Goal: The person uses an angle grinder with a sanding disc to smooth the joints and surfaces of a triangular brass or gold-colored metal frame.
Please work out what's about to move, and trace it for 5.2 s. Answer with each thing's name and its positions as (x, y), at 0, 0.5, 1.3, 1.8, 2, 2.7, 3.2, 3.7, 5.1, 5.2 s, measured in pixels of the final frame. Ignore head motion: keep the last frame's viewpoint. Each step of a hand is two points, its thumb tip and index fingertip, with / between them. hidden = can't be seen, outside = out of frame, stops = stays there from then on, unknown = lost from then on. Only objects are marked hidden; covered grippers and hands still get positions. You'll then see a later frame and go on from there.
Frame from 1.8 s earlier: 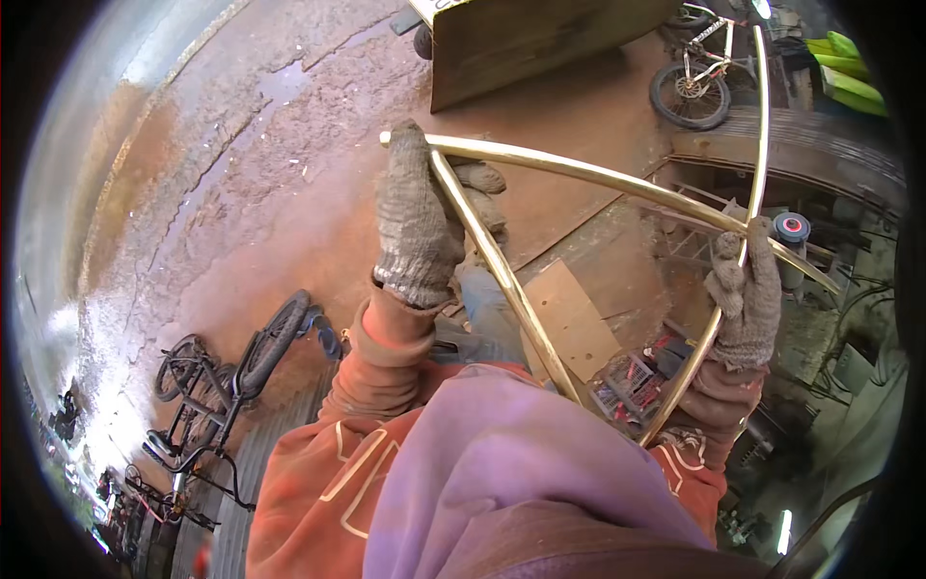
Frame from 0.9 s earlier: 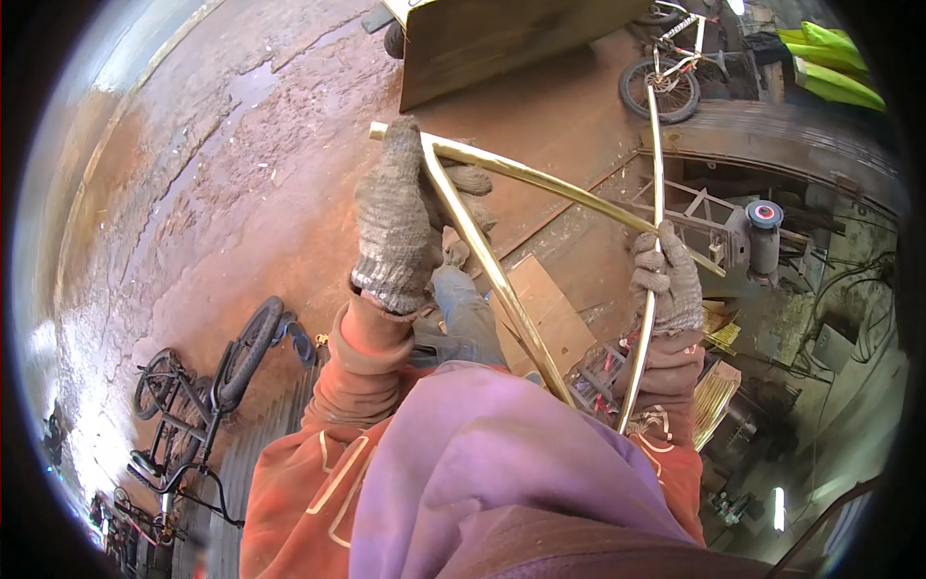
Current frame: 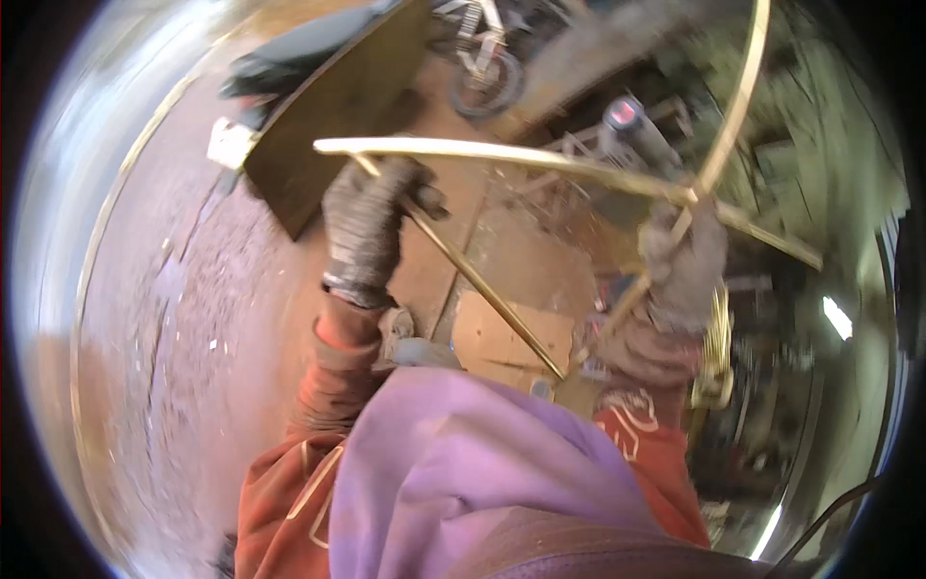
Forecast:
triangular brass tube frame: (593, 171) (646, 239) (698, 155) (638, 215) (636, 221) (598, 250) (633, 251) (643, 264) (672, 187) (668, 182)
left hand: (405, 159)/(411, 154) (569, 195)/(581, 194) (522, 206)/(520, 193) (545, 173)/(543, 151) (583, 197)/(579, 174) (534, 134)/(524, 135) (502, 136)/(499, 130) (489, 140)/(491, 133) (364, 105)/(413, 104) (340, 100)/(407, 99)
right hand: (707, 190)/(675, 180) (810, 173)/(790, 163) (709, 167)/(704, 175) (616, 199)/(615, 196) (612, 208)/(613, 201) (586, 256)/(591, 243) (630, 261)/(635, 235) (634, 275)/(639, 259) (676, 210)/(682, 161) (670, 205)/(678, 157)

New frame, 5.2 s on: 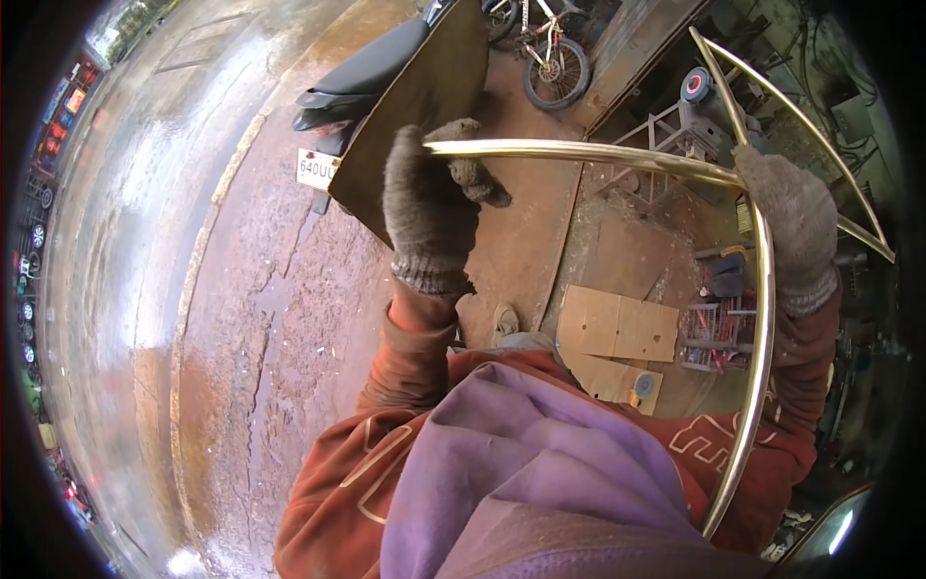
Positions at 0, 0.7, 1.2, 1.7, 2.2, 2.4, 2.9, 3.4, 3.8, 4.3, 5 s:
triangular brass tube frame: (731, 179) (679, 222) (752, 372) (767, 397) (747, 415) (725, 408) (709, 407) (624, 395) (595, 385) (578, 377) (591, 390)
orange angle grinder with sanding disc: (641, 391) (641, 391) (641, 391) (641, 391) (641, 391) (641, 391) (641, 391) (641, 391) (626, 393) (625, 392) (676, 378)
left hand: (404, 135)/(466, 124) (609, 293)/(636, 241) (680, 378)/(695, 354) (710, 384)/(714, 374) (718, 385)/(713, 372) (730, 388)/(719, 373) (714, 396)/(704, 395) (622, 376)/(611, 380) (594, 367)/(586, 369) (594, 366)/(579, 365) (580, 412)/(598, 402)
right hand: (743, 202)/(742, 148) (681, 246)/(678, 252) (763, 361)/(752, 361) (775, 388)/(768, 390) (759, 405)/(752, 401) (733, 395)/(723, 389) (675, 400)/(664, 404) (644, 412)/(641, 416) (625, 404)/(635, 402) (618, 399)/(630, 397) (671, 388)/(670, 382)

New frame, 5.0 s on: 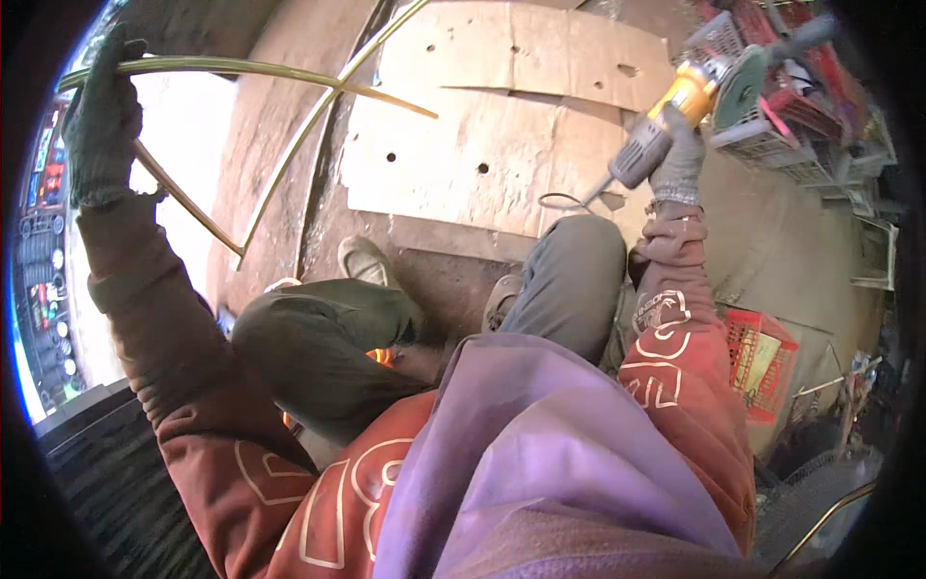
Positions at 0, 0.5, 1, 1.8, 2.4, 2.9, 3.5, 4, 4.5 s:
triangular brass tube frame: (333, 84) outside (514, 73) (493, 159) (482, 156) (535, 185) (426, 120) (408, 124) (363, 126)
orange angle grinder with sanding disc: (684, 104) (822, 185) (880, 270) (700, 291) (703, 277) (723, 271) (684, 335) (691, 279) (578, 147)
left hand: (120, 78)/(117, 32) (89, 73)/(120, 67) (162, 91)/(202, 105) (251, 75)/(291, 94) (272, 86)/(296, 90) (570, 181)/(556, 164) (451, 97)/(433, 120) (433, 110)/(426, 128) (398, 105)/(393, 120)
right hand: (668, 104)/(665, 103) (839, 203)/(821, 168) (864, 256)/(888, 254) (724, 276)/(712, 262) (726, 274)/(711, 249) (746, 279)/(737, 242) (697, 337)/(695, 315) (695, 278)/(719, 245) (567, 185)/(633, 137)

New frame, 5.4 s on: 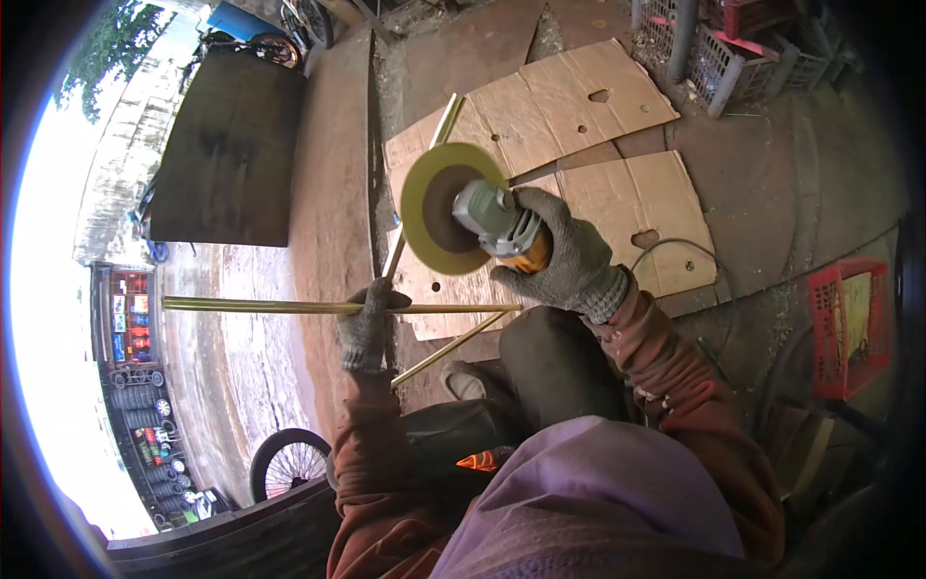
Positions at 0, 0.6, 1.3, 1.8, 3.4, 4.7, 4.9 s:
triangular brass tube frame: (373, 307) (373, 308) (370, 312) (369, 312) (418, 324) stops
orange angle grinder with sanding disc: (502, 227) (507, 217) (496, 210) (484, 222) (610, 219) (582, 235) (588, 225)
left hand: (382, 283)/(395, 293) (384, 282)/(393, 290) (377, 287)/(388, 296) (375, 286)/(392, 301) (431, 297)/(437, 304) (427, 296)/(433, 299) (426, 297)/(432, 297)
right hand: (502, 273)/(522, 195) (505, 265)/(529, 181) (487, 259)/(516, 176) (480, 275)/(503, 192) (604, 277)/(628, 184) (578, 286)/(608, 195) (580, 279)/(612, 189)

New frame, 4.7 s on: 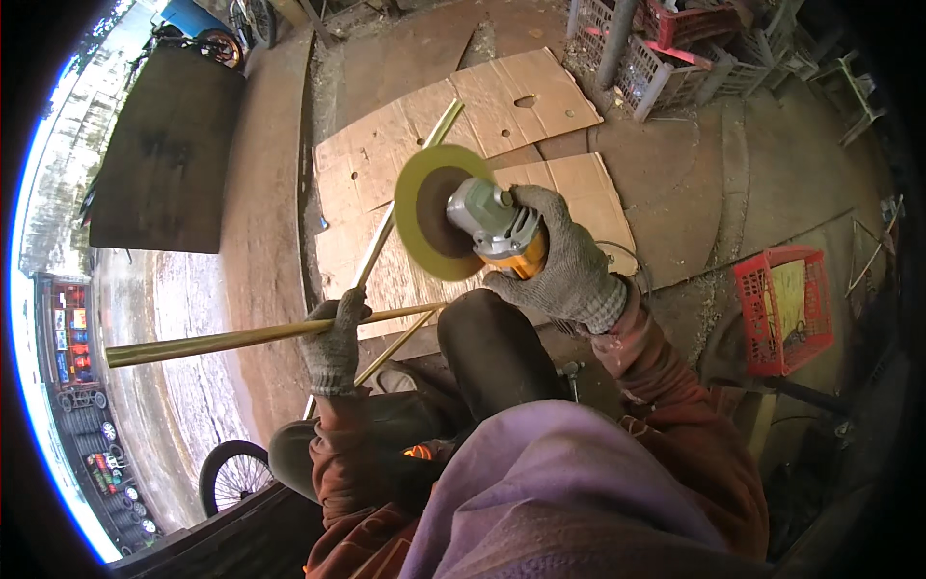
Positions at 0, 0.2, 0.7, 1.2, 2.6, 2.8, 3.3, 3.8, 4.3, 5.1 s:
triangular brass tube frame: (342, 321) (340, 322) (336, 324) (332, 325) (311, 302) stops
orange angle grinder with sanding disc: (495, 229) (500, 219) (490, 224) (490, 206) (396, 224) (396, 225) (400, 222) (396, 222) (402, 204) (399, 216)
left hand: (352, 294)/(358, 297) (352, 295)/(357, 296) (345, 295)/(353, 303) (340, 297)/(348, 305) (309, 275)/(329, 287) (310, 277)/(328, 287) (314, 278)/(330, 289) (314, 279)/(332, 291) (315, 280)/(332, 294) (316, 280)/(330, 286)
right hand: (493, 276)/(518, 191) (495, 270)/(523, 185) (487, 272)/(516, 187) (479, 258)/(510, 177) (382, 263)/(413, 199) (380, 259)/(412, 198) (384, 251)/(412, 192) (380, 256)/(415, 191) (388, 242)/(423, 176) (391, 255)/(418, 188)

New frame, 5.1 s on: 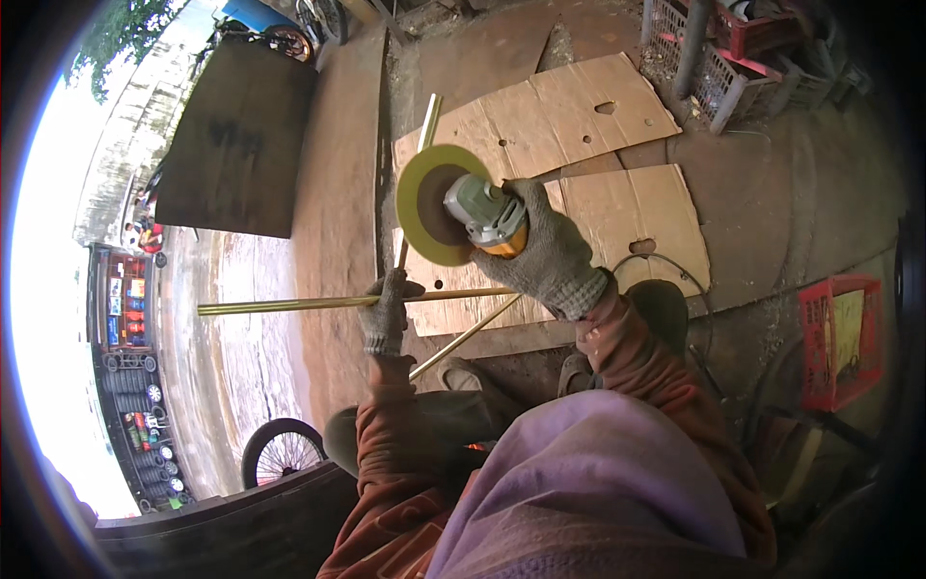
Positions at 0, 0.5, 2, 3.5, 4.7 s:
triangular brass tube frame: (392, 298) (391, 302) (389, 299) (394, 294) (415, 283)
orange angle grinder with sanding disc: (486, 217) (479, 219) (483, 224) (477, 247) (506, 198)
left hand: (393, 272)/(407, 279) (392, 272)/(409, 289) (392, 273)/(409, 285) (398, 268)/(409, 279) (426, 253)/(431, 273)
right hand: (476, 255)/(506, 190) (475, 256)/(501, 193) (465, 257)/(488, 203) (468, 284)/(495, 223) (522, 238)/(531, 165)

